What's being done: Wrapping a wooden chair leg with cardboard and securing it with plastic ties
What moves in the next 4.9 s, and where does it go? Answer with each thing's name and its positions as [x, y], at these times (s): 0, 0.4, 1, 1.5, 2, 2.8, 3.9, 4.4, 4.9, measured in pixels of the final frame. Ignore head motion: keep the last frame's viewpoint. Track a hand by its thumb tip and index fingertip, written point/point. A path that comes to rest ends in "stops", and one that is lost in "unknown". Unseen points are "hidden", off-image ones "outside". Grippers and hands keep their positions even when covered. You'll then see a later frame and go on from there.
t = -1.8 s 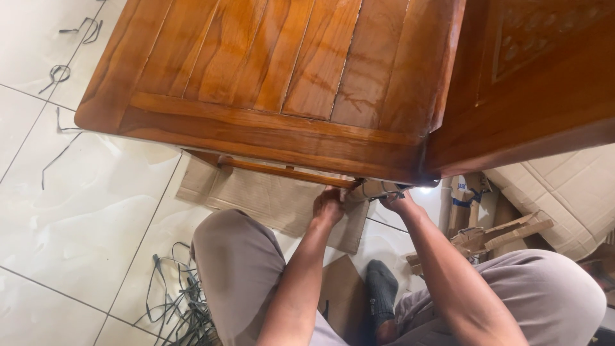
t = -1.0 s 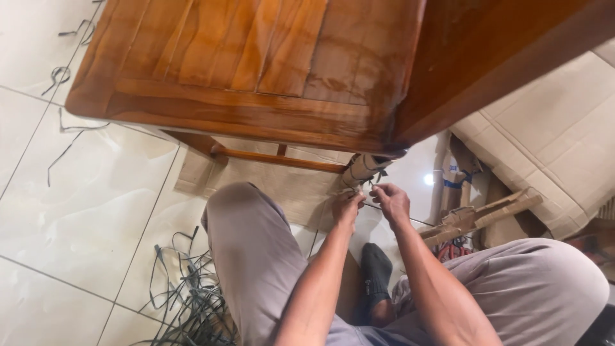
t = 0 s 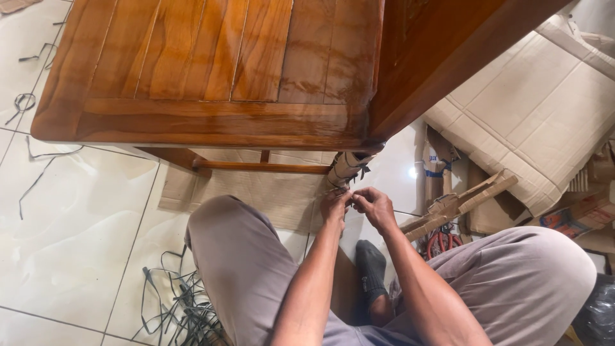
left hand: [352, 192]/[346, 189] [352, 199]/[349, 195] [341, 190]/[344, 194] [339, 199]/[340, 197] [344, 200]/[344, 199] [342, 196]/[342, 201] [339, 197]/[342, 200] [338, 195]/[341, 201] [337, 199]/[338, 197]
right hand: [353, 196]/[355, 194] [358, 195]/[349, 188] [350, 192]/[348, 190] [348, 195]/[348, 193] [346, 199]/[343, 196] [364, 178]/[357, 188] [353, 181]/[359, 176] [353, 182]/[357, 176] [361, 178]/[365, 177]

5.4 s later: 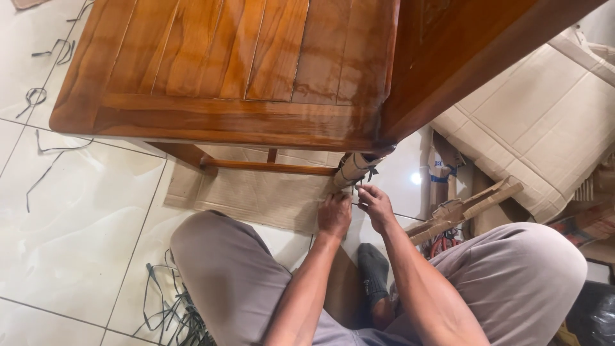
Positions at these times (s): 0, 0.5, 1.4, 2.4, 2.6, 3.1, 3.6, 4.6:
left hand: [351, 199]/[350, 200] [356, 193]/[356, 195] [355, 194]/[356, 188] [355, 200]/[358, 187] [354, 204]/[360, 187] [352, 199]/[354, 194] stops
right hand: [358, 189]/[357, 185] [351, 194]/[352, 189] [354, 186]/[353, 188] [356, 186]/[356, 186] [359, 187]/[359, 187] [356, 186]/[355, 189] [358, 189]/[358, 192] [369, 184]/[370, 190]

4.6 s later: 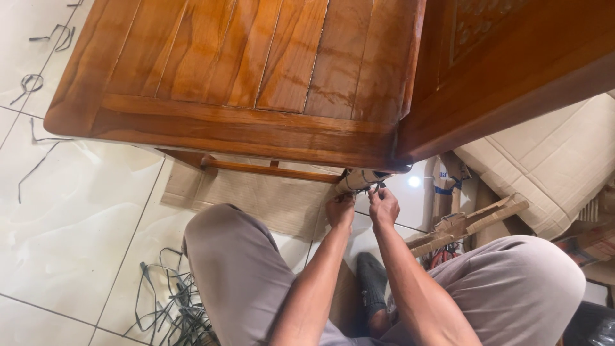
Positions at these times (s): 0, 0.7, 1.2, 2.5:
varnished wooden chair: [312, 79] [312, 79] [312, 79] [325, 49]
black plastic tie: [357, 192] [357, 192] [358, 206] [358, 206]
left hand: [350, 196]/[354, 200] [342, 195]/[343, 199] [284, 169]/[283, 160] [120, 135]/[121, 119]
right hand: [371, 189]/[372, 194] [385, 188]/[382, 190] [407, 197]/[430, 148] [409, 124]/[457, 105]

